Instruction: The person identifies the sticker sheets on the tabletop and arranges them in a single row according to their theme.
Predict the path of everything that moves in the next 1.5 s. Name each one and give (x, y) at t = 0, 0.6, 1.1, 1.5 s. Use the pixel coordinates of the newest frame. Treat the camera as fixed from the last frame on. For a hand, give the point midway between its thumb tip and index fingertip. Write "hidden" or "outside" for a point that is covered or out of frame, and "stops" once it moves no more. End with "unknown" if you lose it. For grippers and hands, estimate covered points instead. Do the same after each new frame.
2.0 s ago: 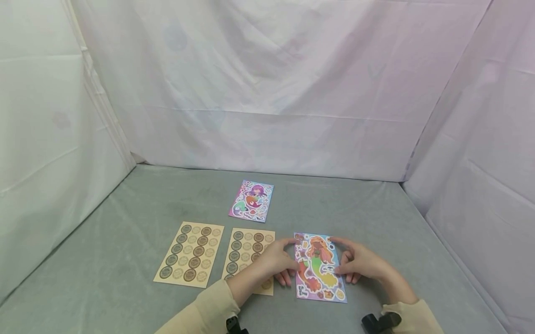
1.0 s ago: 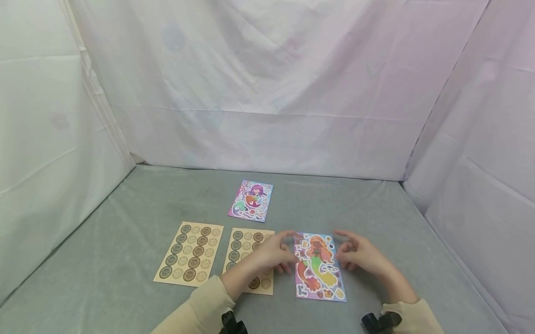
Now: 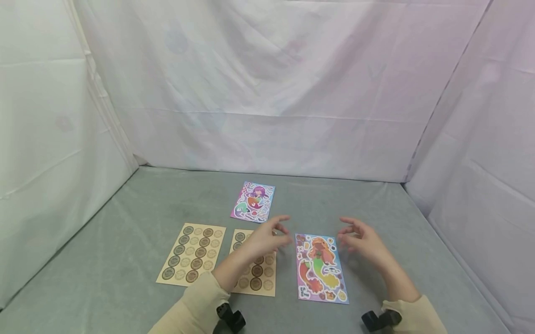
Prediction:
left hand: (292, 229) (284, 216) (272, 204) (262, 198)
right hand: (342, 228) (335, 215) (323, 208) (320, 203)

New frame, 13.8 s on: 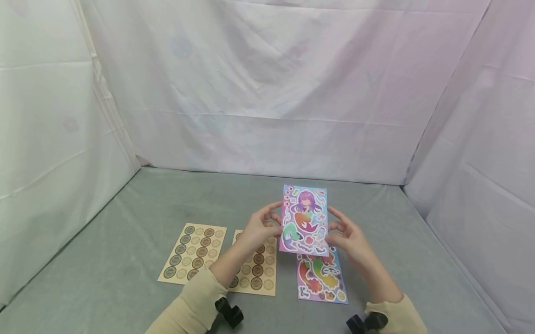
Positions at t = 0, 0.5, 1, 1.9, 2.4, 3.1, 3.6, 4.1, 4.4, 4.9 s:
purple-haired mermaid sticker sheet: (304, 219) (310, 225) (318, 235) (333, 247) (343, 254) (356, 260) (361, 261) (364, 264) (367, 266) (368, 269)
left hand: (283, 218) (289, 224) (297, 232) (311, 242) (320, 250) (333, 254) (339, 257) (343, 259) (346, 260) (347, 265)
right hand: (330, 223) (334, 226) (342, 234) (357, 246) (367, 255) (380, 259) (385, 259) (390, 262) stops

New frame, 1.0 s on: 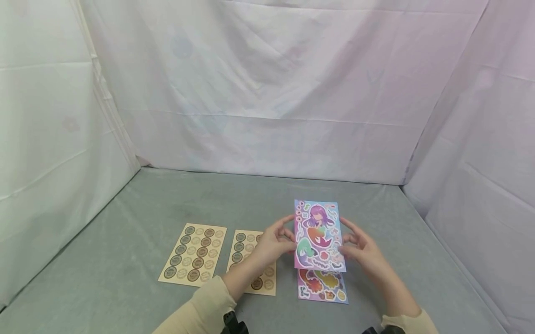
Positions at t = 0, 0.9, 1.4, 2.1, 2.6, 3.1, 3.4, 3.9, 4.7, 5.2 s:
purple-haired mermaid sticker sheet: (318, 235) (333, 246) (343, 253) (356, 259) (361, 260) (364, 263) (367, 265) (368, 268) stops
left hand: (297, 232) (311, 242) (320, 249) (333, 254) (339, 256) (343, 258) (346, 260) (347, 264) stops
right hand: (341, 233) (356, 245) (367, 254) (380, 258) (385, 258) (389, 262) (389, 260) (389, 264) (389, 269) (389, 271)

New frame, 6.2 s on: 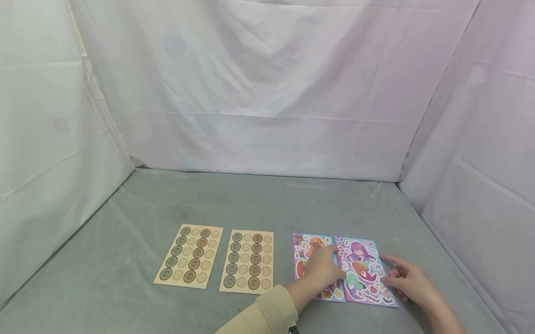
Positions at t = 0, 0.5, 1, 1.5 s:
purple-haired mermaid sticker sheet: (363, 270) (363, 270) (380, 270) (380, 270)
left hand: (344, 264) (344, 265) (345, 264) (360, 254)
right hand: (385, 271) (384, 271) (385, 271) (413, 267)

